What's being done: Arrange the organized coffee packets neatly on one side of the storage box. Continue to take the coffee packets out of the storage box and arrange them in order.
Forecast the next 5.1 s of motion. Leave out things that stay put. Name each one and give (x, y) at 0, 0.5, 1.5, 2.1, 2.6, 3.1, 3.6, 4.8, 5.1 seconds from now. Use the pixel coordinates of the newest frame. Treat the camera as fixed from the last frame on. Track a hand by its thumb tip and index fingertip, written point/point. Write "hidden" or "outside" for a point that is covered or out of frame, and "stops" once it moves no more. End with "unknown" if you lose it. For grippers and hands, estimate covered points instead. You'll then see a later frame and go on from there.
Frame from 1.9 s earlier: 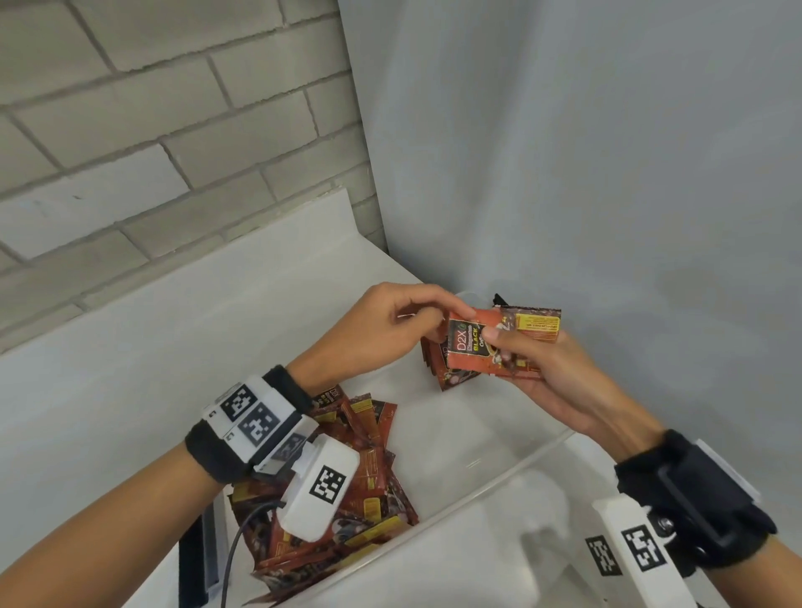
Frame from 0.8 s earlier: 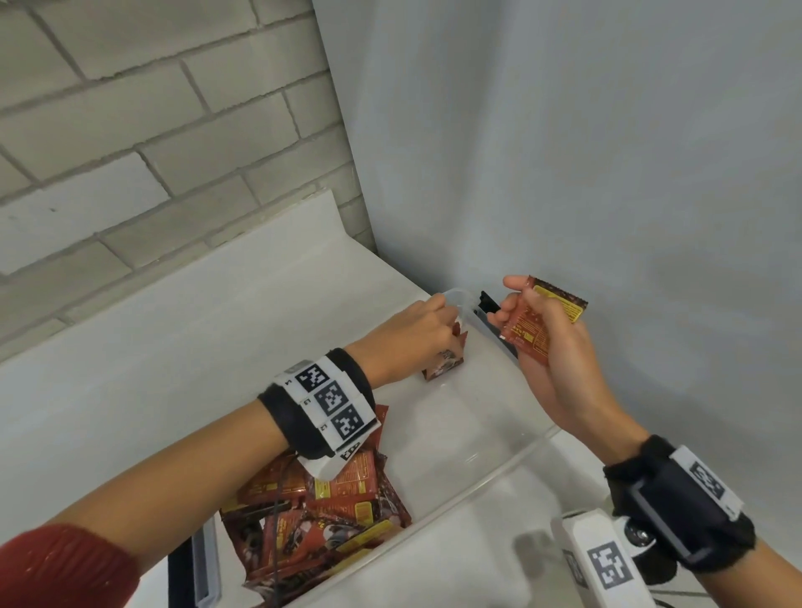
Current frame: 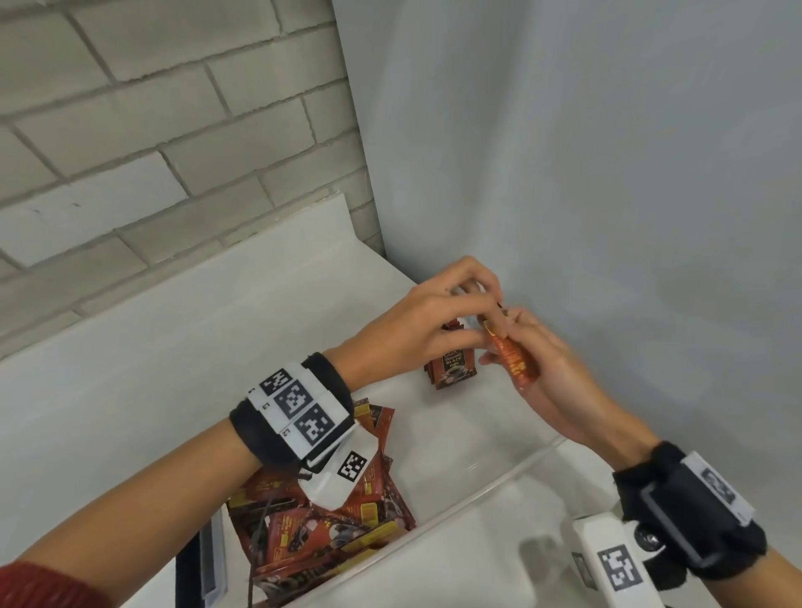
red coffee packet: (511, 355) (473, 321) (456, 357) (441, 369) (439, 376) (452, 359) (453, 363) (444, 367) (444, 367)
left hand: (497, 335)/(502, 328) (464, 318)/(460, 315) (444, 354)/(441, 354) (414, 378)/(411, 369) (433, 370)/(432, 367) (440, 376)/(413, 385) (428, 408)/(447, 393) (319, 557)/(336, 483) (329, 511)/(328, 497)
right hand: (505, 322)/(489, 319) (492, 327)/(481, 312) (476, 352)/(463, 347) (468, 394)/(457, 390) (471, 367)/(455, 352) (467, 388)/(451, 375) (465, 374)/(458, 359) (349, 557)/(361, 495) (351, 502)/(367, 497)

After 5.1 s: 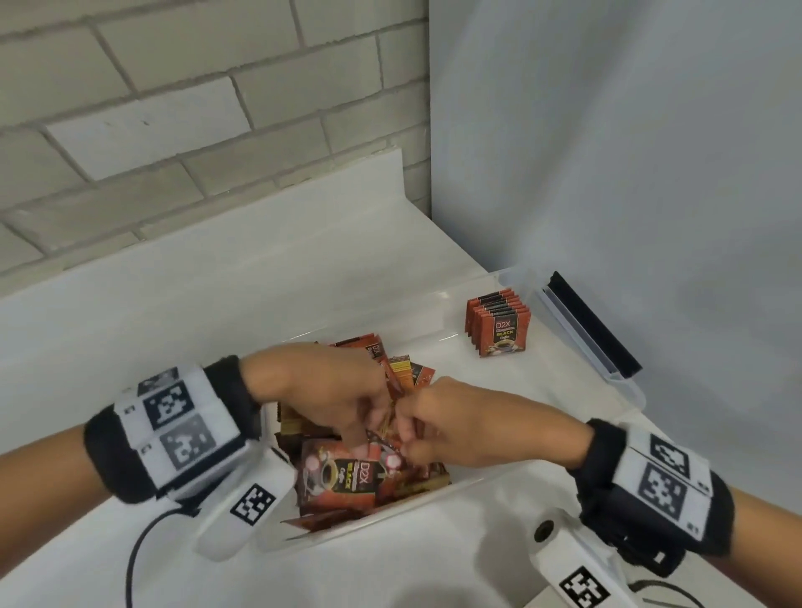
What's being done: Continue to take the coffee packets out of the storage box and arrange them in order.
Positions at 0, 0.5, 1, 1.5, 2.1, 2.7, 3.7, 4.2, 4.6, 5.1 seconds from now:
bunch of red coffee packets: (351, 470) (381, 431) (469, 331) (500, 321) (460, 293) (477, 294) (497, 294) (485, 298) (499, 293) (501, 307)
left hand: (375, 452)/(375, 439) (390, 391)/(383, 389) (480, 271)/(473, 278) (516, 299)/(539, 314) (471, 297)/(481, 274) (466, 271)/(475, 278) (465, 289)/(482, 291) (468, 284)/(466, 275) (469, 282)/(472, 293) (512, 275)/(499, 283)
right hand: (398, 447)/(411, 446) (427, 421)/(417, 414) (500, 300)/(475, 311) (505, 309)/(512, 259) (507, 308)/(511, 270) (512, 303)/(521, 292) (522, 296)/(531, 277) (512, 303)/(515, 279) (527, 292)/(532, 271) (509, 307)/(488, 289)

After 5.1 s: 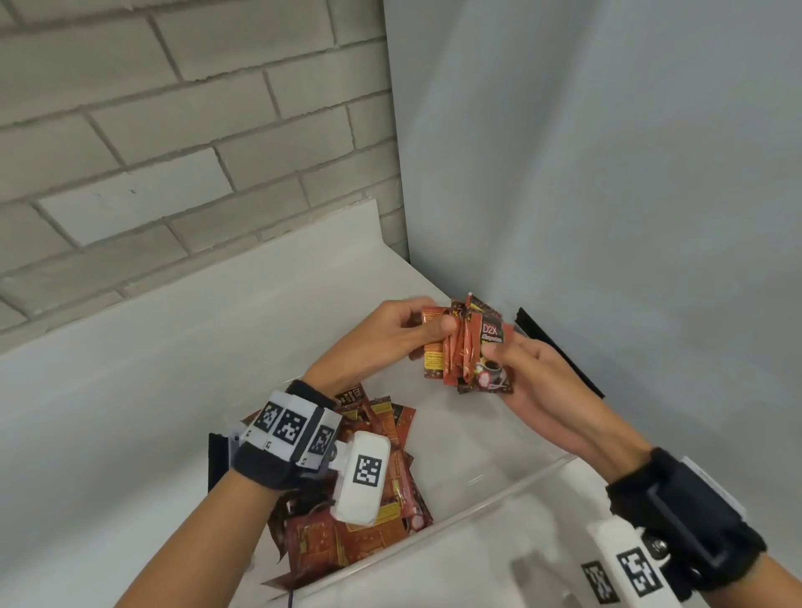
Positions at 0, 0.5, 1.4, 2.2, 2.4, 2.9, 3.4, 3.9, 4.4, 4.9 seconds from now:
bunch of red coffee packets: (466, 347) (494, 342) (488, 357) (514, 359) (526, 359) (539, 360) (584, 327) (572, 334) (565, 337) (554, 340)
red coffee packet: hidden hidden hidden hidden (498, 355) (491, 367) (486, 375) (495, 367) (489, 367) (488, 369)
left hand: (468, 319)/(464, 324) (491, 389)/(546, 314) (531, 405)/(516, 317) (525, 433)/(533, 278) (491, 326)/(491, 296) (479, 333)/(488, 315) (476, 363)/(490, 361) (476, 375)/(492, 377) (485, 387)/(506, 372) (486, 385)/(508, 369)
right hand: (474, 346)/(456, 329) (475, 345)/(460, 327) (466, 348)/(456, 309) (485, 365)/(463, 337) (499, 357)/(470, 330) (496, 387)/(476, 348) (552, 307)/(547, 281) (549, 307)/(539, 287) (545, 319)/(534, 296) (534, 327)/(523, 307)

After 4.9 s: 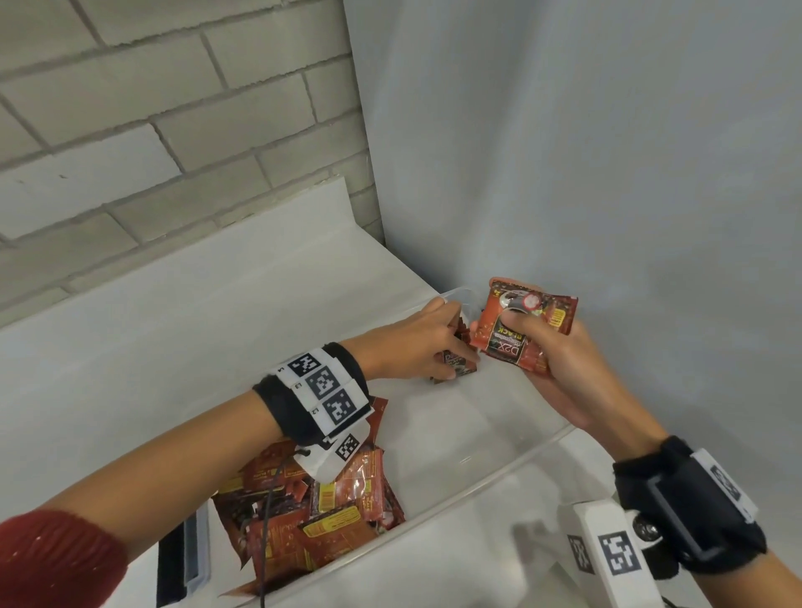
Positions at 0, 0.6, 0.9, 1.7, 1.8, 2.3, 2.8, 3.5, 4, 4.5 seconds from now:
bunch of red coffee packets: (524, 326) (530, 319) (546, 319) (565, 320) (562, 320) (567, 319) (564, 319) (457, 401) (463, 385) (457, 377)
red coffee packet: (456, 359) (460, 390) (460, 390) (460, 390) (460, 390) (456, 377) (453, 367) hidden hidden hidden
red coffee packet: hidden (508, 316) (506, 318) (448, 351) (449, 351) (452, 350) hidden hidden hidden hidden
left hand: (458, 373)/(481, 355) (479, 345)/(477, 330) (475, 318)/(472, 315) (445, 345)/(454, 345) (440, 375)/(450, 370) (474, 404)/(490, 402) (449, 352)/(467, 342) (399, 349)/(411, 351) (428, 404)/(453, 391) (422, 394)/(453, 369)
right hand: (502, 313)/(492, 292) (503, 311)/(491, 283) (495, 318)/(497, 276) (530, 293)/(534, 262) (530, 293)/(530, 261) (538, 291)/(532, 261) (536, 292)/(530, 261) (466, 417)/(436, 398) (462, 406)/(437, 380) (461, 394)/(441, 368)

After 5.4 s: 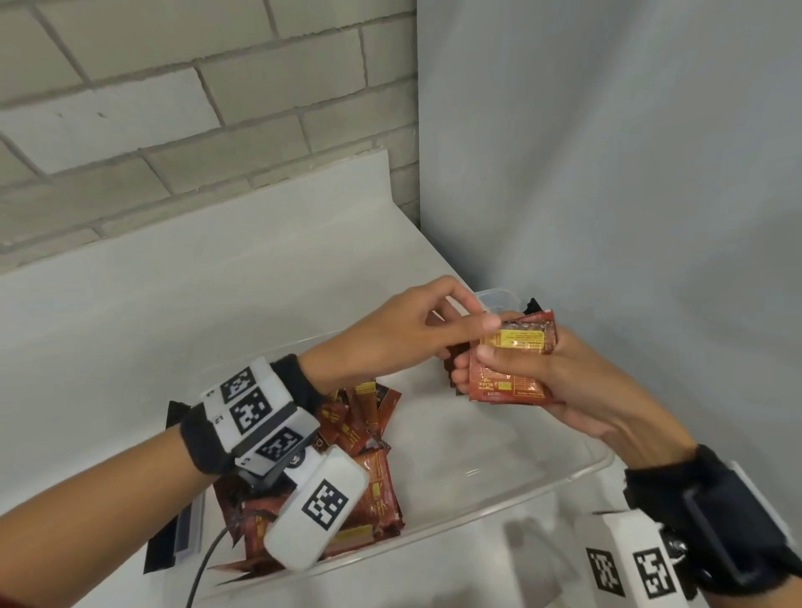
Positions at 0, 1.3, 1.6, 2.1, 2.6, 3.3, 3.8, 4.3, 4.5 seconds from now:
bunch of red coffee packets: (514, 360) (534, 351) (546, 341) (555, 332) (590, 318) (587, 320) (560, 323) (573, 330) (566, 339)
red coffee packet: hidden (482, 370) (494, 366) (486, 346) (481, 374) (484, 371) (485, 381) stops
left hand: (499, 319)/(486, 321) (460, 321)/(478, 318) (462, 342)/(479, 323) (474, 365)/(486, 341) (465, 362)/(489, 366) (477, 370)/(482, 367) (489, 380)/(507, 369) (509, 306)/(500, 305) (497, 292)/(501, 287)
right hand: (479, 356)/(459, 340) (511, 370)/(470, 330) (506, 342)/(486, 304) (507, 322)/(501, 285) (573, 281)/(566, 253) (568, 277)/(561, 255) (549, 302)/(531, 266) (534, 298)/(522, 275) (531, 299)/(506, 281)

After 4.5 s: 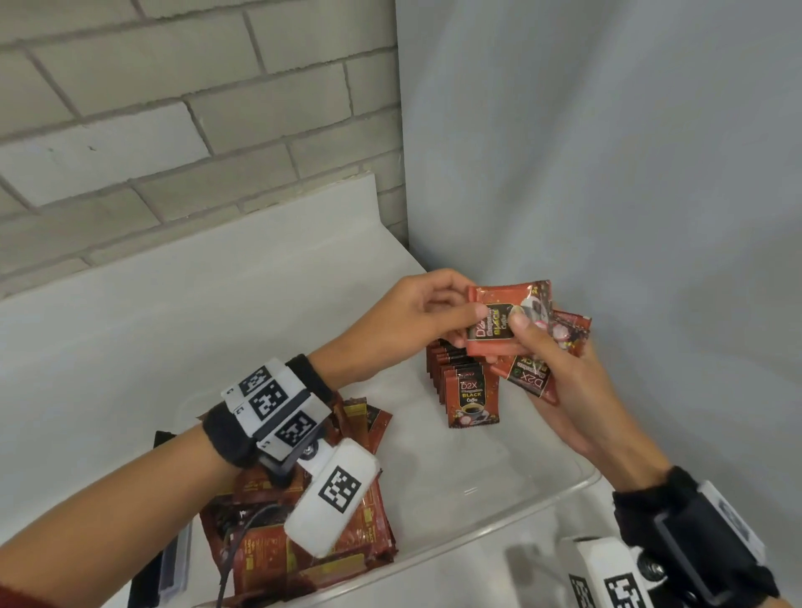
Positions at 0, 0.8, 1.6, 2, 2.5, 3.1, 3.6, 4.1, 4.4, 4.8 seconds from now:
bunch of red coffee packets: (549, 356) (568, 338) (570, 341) (569, 339) (557, 340) (547, 340) (535, 346) (576, 335) stops
red coffee packet: (509, 317) (453, 368) (478, 391) (478, 393) (478, 403) (478, 406) (478, 406) (478, 406) hidden hidden
red coffee packet: hidden hidden hidden hidden hidden (491, 330) (477, 340) (471, 382) (478, 400) (476, 396)
left hand: (481, 312)/(484, 306) (449, 345)/(472, 343) (474, 399)/(496, 392) (478, 398)/(493, 393) (492, 393)/(497, 382) (476, 304)/(481, 306) (461, 331)/(486, 307) (464, 387)/(499, 374) (468, 412)/(501, 403) (464, 396)/(490, 392)
right hand: (513, 318)/(490, 301) (541, 306)/(537, 278) (548, 303)/(541, 282) (541, 308)/(541, 281) (542, 317)/(529, 284) (499, 337)/(505, 298) (486, 360)/(489, 309) (539, 306)/(549, 282) stops

